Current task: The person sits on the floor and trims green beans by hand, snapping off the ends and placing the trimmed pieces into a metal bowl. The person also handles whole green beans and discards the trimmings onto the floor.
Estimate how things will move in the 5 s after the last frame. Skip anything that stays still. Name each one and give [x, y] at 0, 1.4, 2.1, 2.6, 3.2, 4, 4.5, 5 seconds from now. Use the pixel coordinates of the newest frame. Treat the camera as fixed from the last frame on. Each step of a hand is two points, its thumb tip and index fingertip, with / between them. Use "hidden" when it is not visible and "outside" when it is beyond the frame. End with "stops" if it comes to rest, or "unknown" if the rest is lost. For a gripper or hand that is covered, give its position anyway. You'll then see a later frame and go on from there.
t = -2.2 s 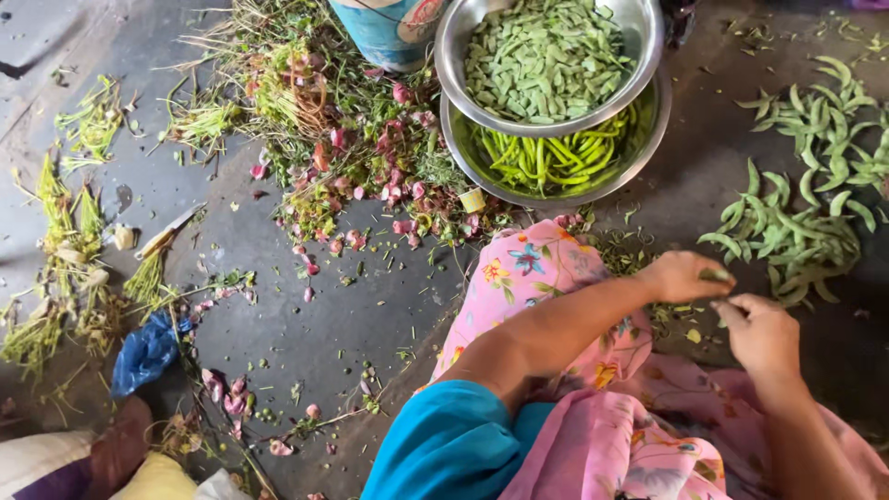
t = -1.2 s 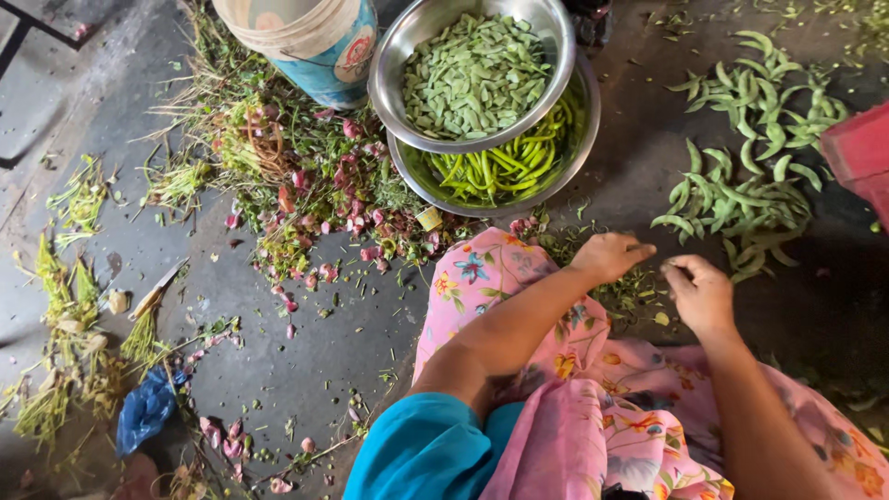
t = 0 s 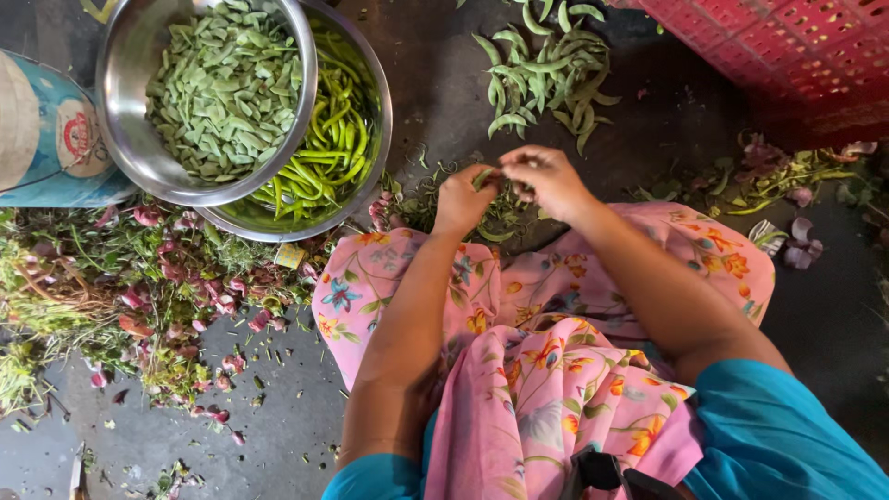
handful of green beans: [489, 175] [502, 172] [513, 164] [498, 177] [504, 188] [506, 172] [530, 161] [505, 184]
left hand: [497, 183]/[495, 170] [497, 178]/[497, 170] [486, 166]/[489, 148] [494, 177]/[495, 174] [496, 161]/[510, 174] [497, 171]/[499, 167] [487, 169]/[486, 152] [498, 188]/[493, 192]
right hand: [511, 170]/[507, 165] [513, 171]/[516, 167] [522, 161]/[517, 152] [508, 188]/[513, 182] [495, 199]/[493, 190] [509, 180]/[512, 175] [534, 142]/[533, 145] [513, 194]/[518, 187]

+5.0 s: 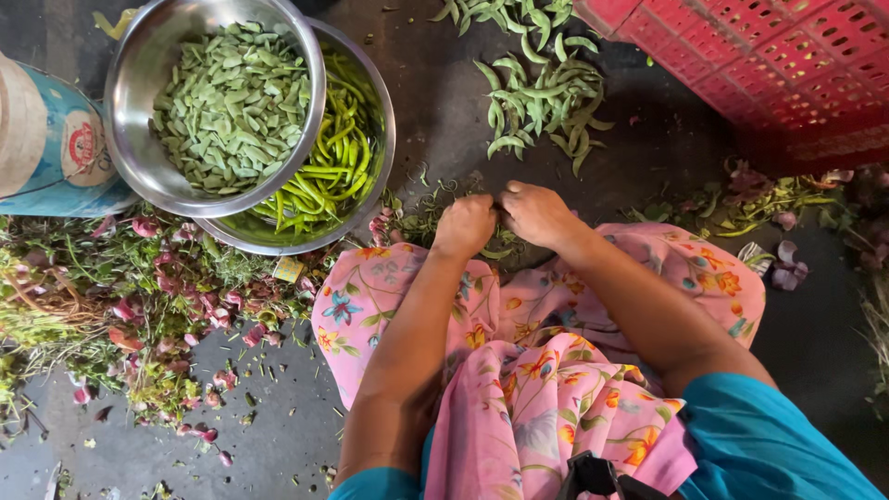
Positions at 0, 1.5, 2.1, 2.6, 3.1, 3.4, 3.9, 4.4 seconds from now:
handful of green beans: [497, 206] [492, 205] [490, 199] [474, 212] hidden hidden hidden hidden
handful of green beans: hidden hidden hidden hidden hidden [515, 129] [501, 156] [482, 174]
left hand: [490, 210]/[485, 213] [486, 189]/[490, 188] [478, 198]/[482, 182] [477, 200]/[489, 202] [361, 457]/[396, 443] [342, 347]/[346, 330] [406, 387]/[404, 365] [390, 426]/[406, 400]
right hand: [505, 216]/[510, 209] [497, 220]/[505, 217] [501, 204]/[499, 196] [470, 200]/[468, 199] [315, 90]/[308, 67] [504, 150]/[508, 122] [526, 169]/[519, 151] [488, 177]/[489, 165]

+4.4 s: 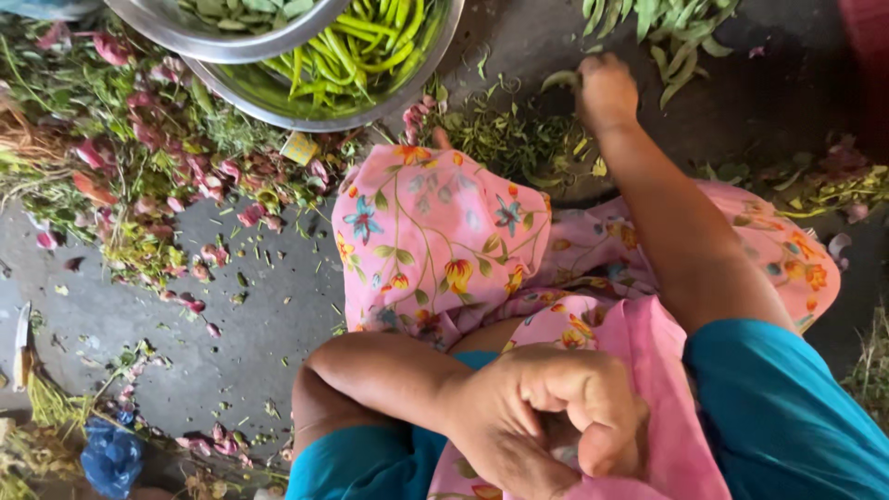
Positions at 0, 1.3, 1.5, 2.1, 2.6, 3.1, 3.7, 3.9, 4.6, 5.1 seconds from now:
handful of green beans: [569, 79] [578, 106] [598, 104] [624, 102] [607, 97] [587, 113] [719, 41] [614, 81] [580, 104] [701, 70]
left hand: outside/[588, 459] [601, 201]/[602, 150] [603, 129]/[582, 110] [568, 114]/[567, 108] [589, 109]/[589, 83] [566, 122]/[567, 118] [556, 77]/[537, 80] [582, 86]/[571, 86] [570, 106]/[567, 95] [539, 96]/[511, 96]
right hand: [576, 85]/[583, 69] [581, 111]/[600, 97] [588, 114]/[605, 102] [631, 129]/[636, 123] [611, 118]/[619, 100] [595, 129]/[593, 114] [758, 5]/[741, 2] [650, 69]/[638, 65] [600, 125]/[604, 108] [697, 59]/[703, 45]

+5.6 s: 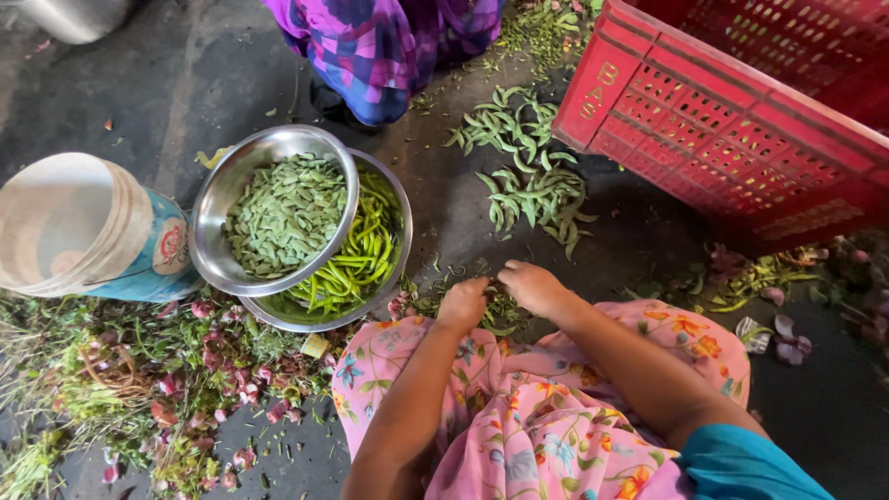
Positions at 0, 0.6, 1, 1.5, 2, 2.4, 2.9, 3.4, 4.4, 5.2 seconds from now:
handful of green beans: [493, 283] [535, 260] [472, 280] [499, 286] [492, 282] [492, 280] [498, 267] [492, 287] [494, 277] [496, 273]
left hand: [484, 295]/[486, 283] [486, 272]/[489, 262] [451, 257]/[488, 254] [483, 266]/[480, 271] [489, 280]/[485, 276] [486, 278]/[486, 273] [483, 270]/[486, 267] [488, 289]/[484, 289] [486, 285]/[490, 277] [490, 281]/[495, 275]
right hand: [505, 288]/[503, 282] [537, 245]/[529, 247] [501, 269]/[501, 270] [499, 274]/[507, 282] [505, 289]/[506, 284] [499, 288]/[507, 285] [507, 263]/[503, 266] [503, 295]/[502, 287] [503, 283]/[505, 276] [508, 262]/[503, 257]

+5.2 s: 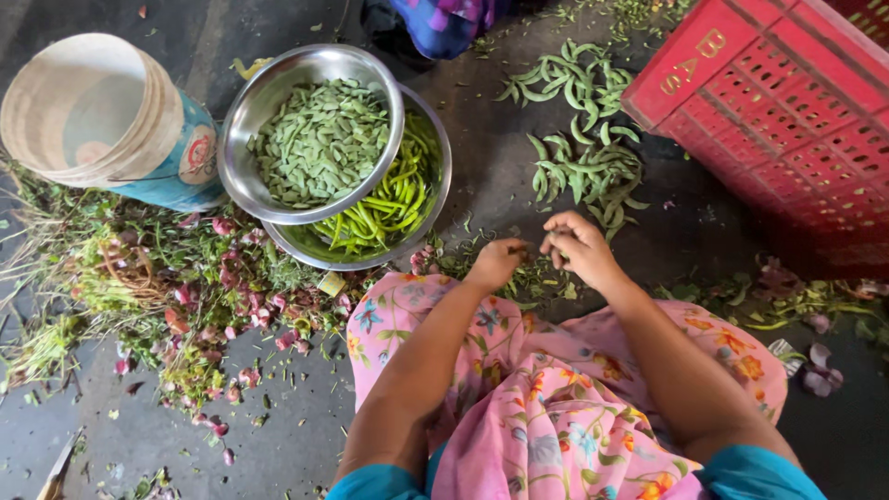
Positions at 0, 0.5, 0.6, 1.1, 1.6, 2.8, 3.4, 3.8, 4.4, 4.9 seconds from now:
handful of green beans: [532, 249] [528, 251] [527, 251] [527, 249] [534, 258] [531, 254] [538, 255] [501, 212] [524, 229] [541, 198]
left hand: [523, 255]/[528, 250] [522, 255]/[524, 251] [521, 253]/[524, 251] [522, 234]/[533, 239] [524, 257]/[522, 257] [521, 259]/[522, 256] [539, 245]/[543, 251] [497, 210]/[507, 212] [521, 241]/[520, 235] [540, 226]/[543, 236]
right hand: [549, 240]/[544, 234] [538, 258]/[538, 245] [532, 255]/[535, 249] [530, 260]/[525, 258] [544, 267]/[545, 260] [535, 261]/[542, 255] [541, 251]/[543, 249] [507, 215]/[510, 207] [534, 243]/[537, 236] [530, 170]/[528, 173]

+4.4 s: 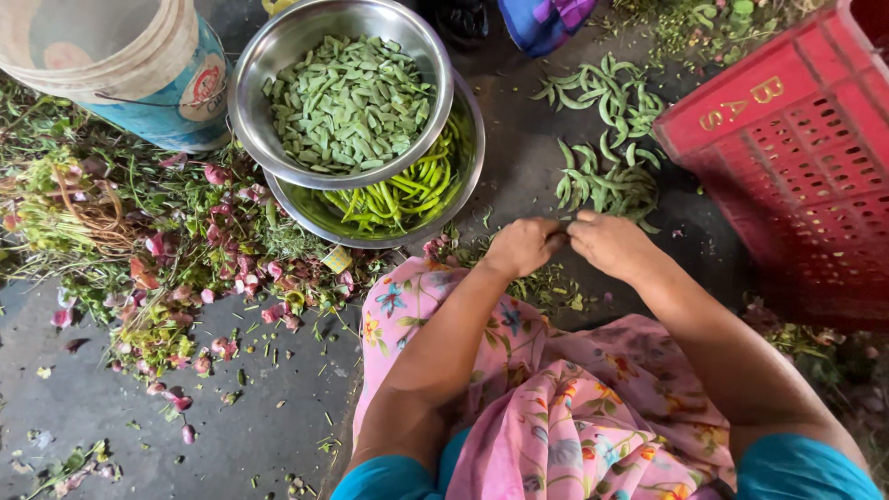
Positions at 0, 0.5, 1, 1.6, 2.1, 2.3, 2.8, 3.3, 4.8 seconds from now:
handful of green beans: [564, 228] [609, 200] hidden hidden hidden hidden hidden hidden hidden
handful of green beans: hidden hidden hidden [639, 199] [642, 178] [566, 204] [542, 227] [592, 306] [539, 251]
left hand: [561, 239]/[557, 233] [573, 227]/[572, 237] [545, 275]/[535, 270] [577, 273]/[566, 265] [580, 234]/[566, 217] [561, 215]/[550, 205] [547, 200]/[543, 193] [594, 314]/[600, 310] [537, 253]/[539, 238]
right hand: [572, 243]/[575, 237] [603, 170]/[600, 173] [460, 176]/[459, 147] [620, 216]/[633, 203] [648, 197]/[657, 190] [572, 239]/[578, 223] [560, 270]/[575, 243] [624, 273]/[629, 267] [667, 244]/[670, 239]

